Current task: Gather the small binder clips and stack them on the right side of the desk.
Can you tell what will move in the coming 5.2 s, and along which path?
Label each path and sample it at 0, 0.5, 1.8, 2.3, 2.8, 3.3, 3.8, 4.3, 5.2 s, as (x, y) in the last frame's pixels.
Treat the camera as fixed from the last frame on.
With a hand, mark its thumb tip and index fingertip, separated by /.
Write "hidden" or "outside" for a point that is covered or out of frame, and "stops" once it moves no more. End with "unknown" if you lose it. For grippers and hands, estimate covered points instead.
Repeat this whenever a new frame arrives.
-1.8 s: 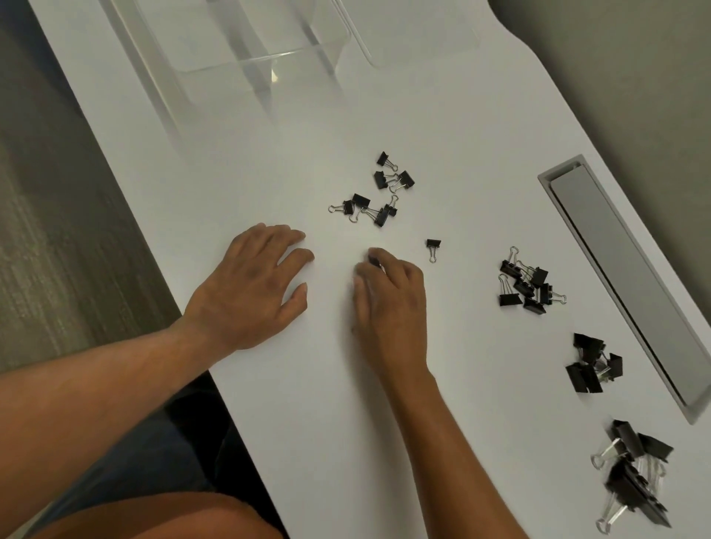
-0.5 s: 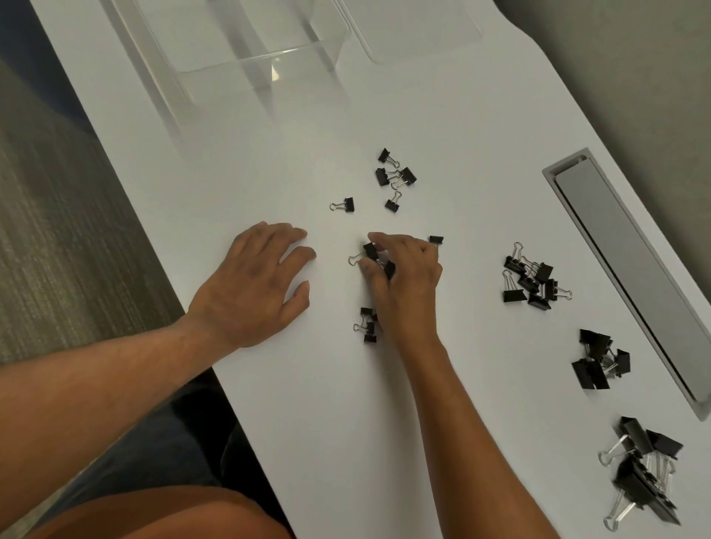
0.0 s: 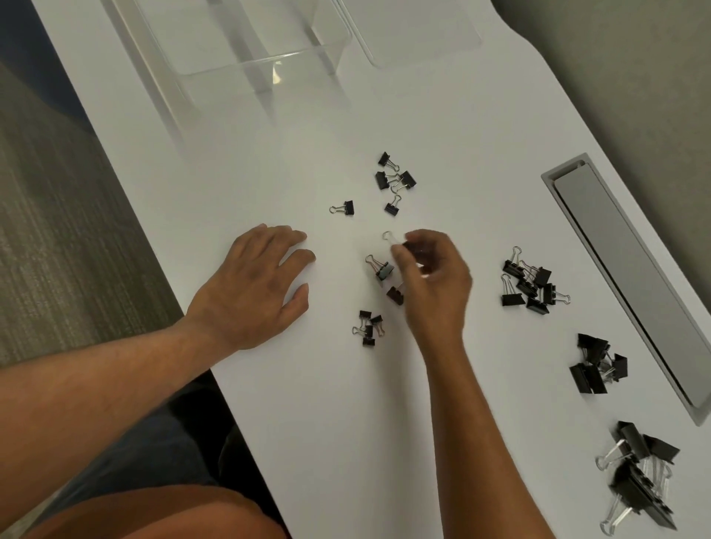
small black binder clip: (392, 208) (392, 208) (392, 208) (392, 208) (392, 208) (392, 208) (392, 208) (392, 208) (412, 198)
small black binder clip: (438, 244) (438, 244) (438, 244) (438, 244) (438, 244) (438, 244) (438, 244) (438, 244) (394, 216)
medium black binder clip: (382, 180) (382, 180) (382, 180) (382, 180) (382, 180) (382, 180) (381, 178) (443, 181) (449, 183)
medium black binder clip: (407, 180) (407, 180) (407, 180) (407, 180) (407, 180) (406, 177) hidden hidden (471, 190)
medium black binder clip: (404, 244) (408, 274) (401, 251) (396, 228) hidden hidden hidden (444, 215) (444, 215)
medium black binder clip: (382, 270) (374, 267) (374, 267) (381, 240) (453, 206) hidden hidden hidden (465, 211)
medium black binder clip: (394, 295) (394, 295) (417, 274) hidden hidden hidden (480, 190) stops
right hand: (400, 248)/(405, 243) (422, 270)/(417, 261) (400, 263)/(407, 242) (390, 244)/(377, 236) (444, 212)/(441, 212) (414, 187)/(397, 181) (407, 180)/(381, 174) (480, 199)/(446, 174) (397, 223)/(396, 204)

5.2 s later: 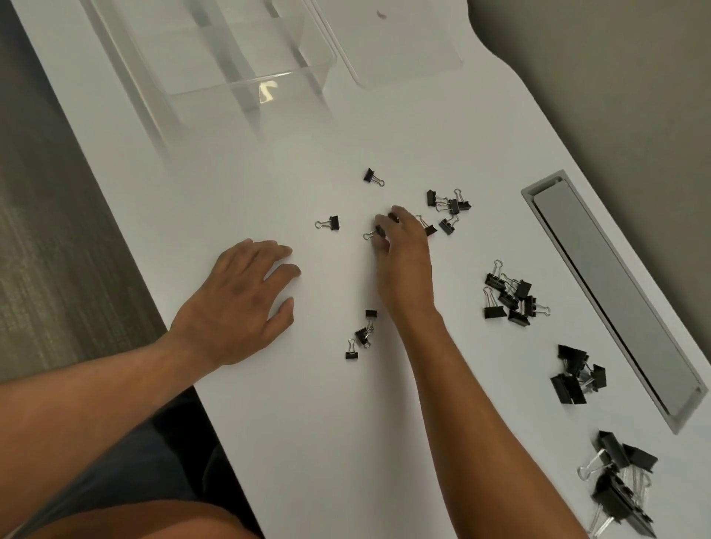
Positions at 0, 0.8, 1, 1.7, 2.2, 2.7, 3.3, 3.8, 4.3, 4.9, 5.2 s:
small black binder clip: (371, 177) (371, 177) (371, 177) (371, 177) (383, 221) (369, 246) stops
small black binder clip: (393, 217) hidden hidden (378, 268) (376, 262) (369, 266) stops
small black binder clip: (378, 232) (342, 231) (352, 238) (388, 259) stops
medium black binder clip: (432, 199) (432, 199) (432, 199) (432, 199) (432, 199) (432, 199) (418, 208) (414, 214) (412, 215) (411, 212) (415, 207)
medium black binder clip: (453, 206) (453, 206) (453, 206) (453, 206) (453, 206) (453, 206) (453, 206) (445, 198) (445, 203) stops
medium black binder clip: (464, 204) (464, 204) (464, 204) (464, 204) (464, 204) (464, 204) (464, 204) (462, 205) (460, 210) (450, 209) (450, 209)
left hand: (285, 296)/(285, 272) (286, 296)/(286, 270) (287, 296)/(286, 270) (308, 287)/(317, 263) (357, 259)/(367, 239) (402, 209)/(415, 195) (417, 210)/(436, 193) (420, 220)/(434, 194) (421, 217)/(435, 194) (423, 211)/(430, 187) (413, 204)/(422, 191)
right hand: (382, 238)/(381, 219) (324, 226)/(319, 198) (337, 238)/(329, 231) (393, 287)/(408, 272) (380, 269)/(397, 255) (423, 242)/(445, 231) (436, 228)/(453, 224) (454, 212)/(471, 201) (444, 227)/(455, 215) (468, 215)/(477, 203) (402, 307)/(409, 289)

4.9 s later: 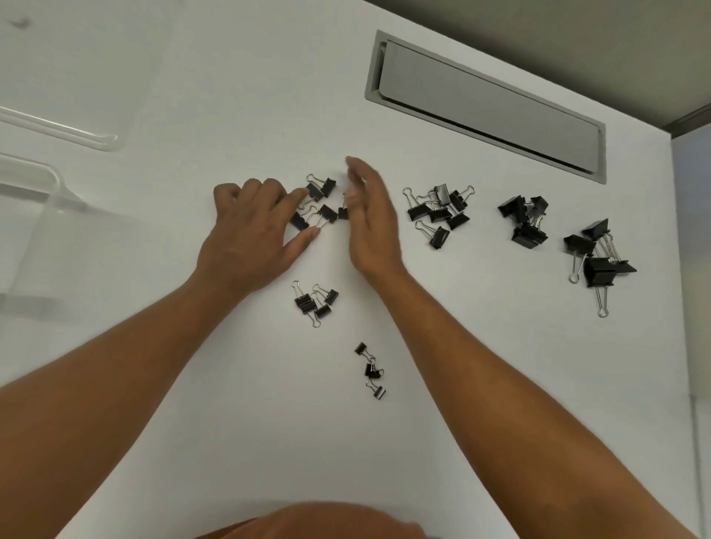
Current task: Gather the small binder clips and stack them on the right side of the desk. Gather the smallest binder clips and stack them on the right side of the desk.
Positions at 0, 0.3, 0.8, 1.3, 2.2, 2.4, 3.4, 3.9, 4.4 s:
small black binder clip: (309, 308) (309, 308) hidden hidden (303, 326) stops
small black binder clip: (302, 299) (302, 299) hidden hidden (305, 314) stops
small black binder clip: (330, 296) (330, 296) hidden hidden (326, 325) stops
tiny black binder clip: (361, 350) (361, 350) (381, 329) (402, 308) (404, 302) stops
large black binder clip: (538, 206) (538, 206) (538, 206) (538, 206) (538, 206) (538, 206) (532, 218) (546, 190) (526, 210)
large black binder clip: (511, 207) (511, 207) (511, 207) (511, 207) (511, 207) (511, 207) (498, 218) (498, 218) (509, 217)
left hand: (313, 222)/(293, 187) (301, 234)/(295, 210) (326, 344)/(332, 311) (326, 331)/(337, 295) (371, 402)/(362, 350) (464, 448)/(467, 404) (509, 236)/(506, 210) (509, 227)/(505, 204) (510, 228)/(515, 200)
right hand: (353, 191)/(347, 167) (383, 338)/(373, 314) (387, 352)/(364, 323) (399, 332)/(388, 303) (440, 395)/(445, 357) (489, 411)/(491, 380) (524, 226)/(521, 211) (557, 196)/(550, 198) (580, 267)/(583, 241)

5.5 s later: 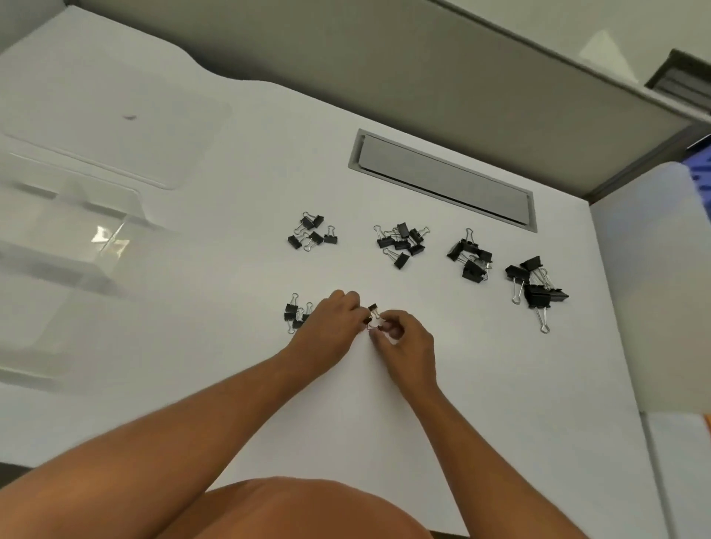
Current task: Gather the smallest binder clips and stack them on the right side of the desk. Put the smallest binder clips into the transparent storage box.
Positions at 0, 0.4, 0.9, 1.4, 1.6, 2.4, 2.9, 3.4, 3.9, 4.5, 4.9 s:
tiny black binder clip: (372, 308) (372, 308) (372, 308) (375, 306) (377, 308) (330, 310) hidden hidden hidden outside outside
tiny black binder clip: (383, 326) (402, 340) (401, 296) hidden hidden hidden hidden hidden hidden hidden outside
tiny black binder clip: (367, 320) (363, 320) (358, 319) (353, 318) (354, 315) (255, 331) outside outside outside stops
tiny black binder clip: hidden (354, 305) hidden hidden hidden hidden hidden outside outside outside outside
left hand: (358, 321)/(358, 320) (358, 309)/(359, 303) (368, 313)/(369, 322) (366, 323)/(364, 311) (363, 318)/(366, 318) (279, 318)/(291, 345) outside outside outside outside outside
right hand: (373, 333)/(380, 319) (401, 341)/(405, 330) (393, 299)/(393, 304) (378, 309)/(375, 302) (378, 311)/(379, 309) (333, 302)/(339, 323) outside outside outside outside (60, 281)/(25, 266)

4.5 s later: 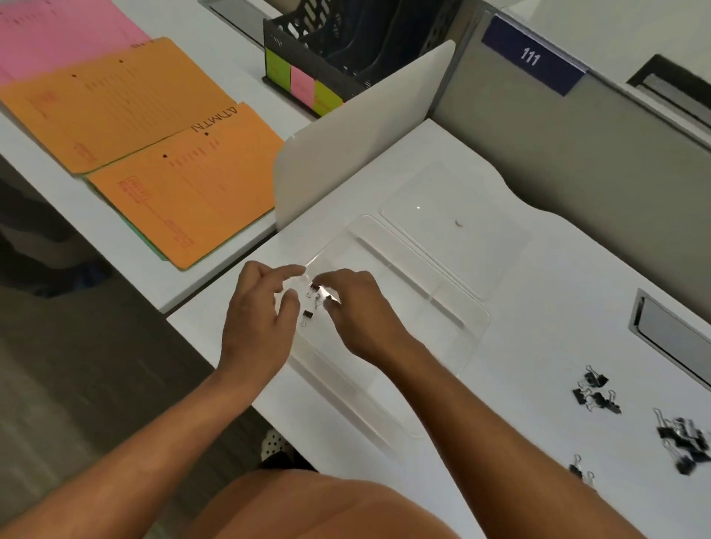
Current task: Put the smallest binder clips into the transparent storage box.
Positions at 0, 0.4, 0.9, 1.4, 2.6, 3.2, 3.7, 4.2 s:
small black binder clip: (575, 483) (575, 483) (575, 483) (558, 484) hidden hidden hidden hidden
small black binder clip: (591, 490) (591, 490) (591, 490) (591, 490) (591, 490) (580, 483) (579, 483) (619, 506)
left hand: (290, 286)/(300, 265) (402, 373)/(415, 373) (580, 502)/(586, 481) (570, 494)/(555, 467) (550, 475)/(561, 490) (539, 474)/(555, 470) (566, 492)/(541, 470) (565, 467)/(552, 490)
right hand: (329, 294)/(316, 279) (477, 402)/(473, 388) (616, 533)/(620, 513) (592, 501)/(593, 490) (621, 498)/(614, 508) (585, 494)/(588, 496) (585, 478)/(585, 490) (624, 512)/(616, 527)

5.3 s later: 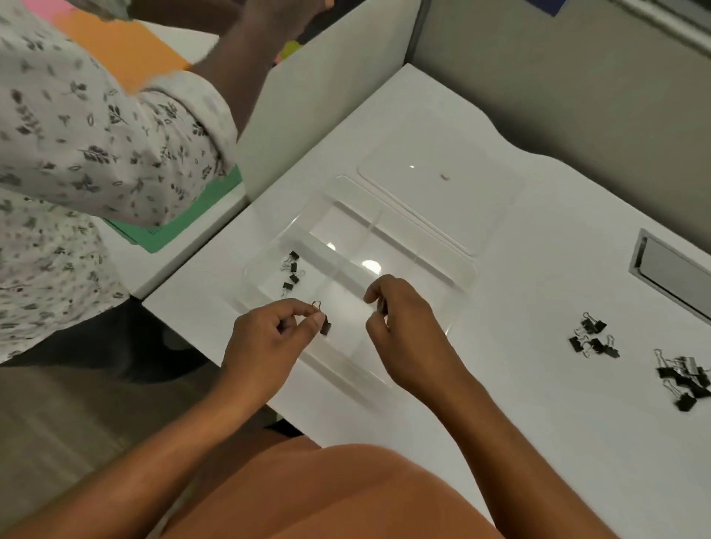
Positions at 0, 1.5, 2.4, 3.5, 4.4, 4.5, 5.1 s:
small black binder clip: (381, 304) (345, 292) (412, 333) hidden hidden hidden hidden
medium black binder clip: (579, 345) (579, 345) (579, 345) hidden (587, 411) (567, 437) (426, 357)
medium black binder clip: (597, 347) (597, 347) (597, 347) (597, 347) (591, 352) (590, 352) (493, 352)
medium black binder clip: (614, 351) (614, 351) (614, 351) (616, 366) (611, 363) (602, 365) (526, 377)
left hand: (319, 313)/(322, 322) (323, 287)/(321, 273) (565, 419)/(591, 423) (580, 343)/(577, 343) (589, 412)/(586, 407) (569, 443)/(571, 434) (426, 363)/(422, 356)
right hand: (379, 312)/(367, 303) (366, 296)/(356, 290) (580, 440)/(576, 427) (613, 369)/(616, 364) (599, 362)/(596, 345) (597, 363)/(593, 341) (489, 363)/(495, 356)

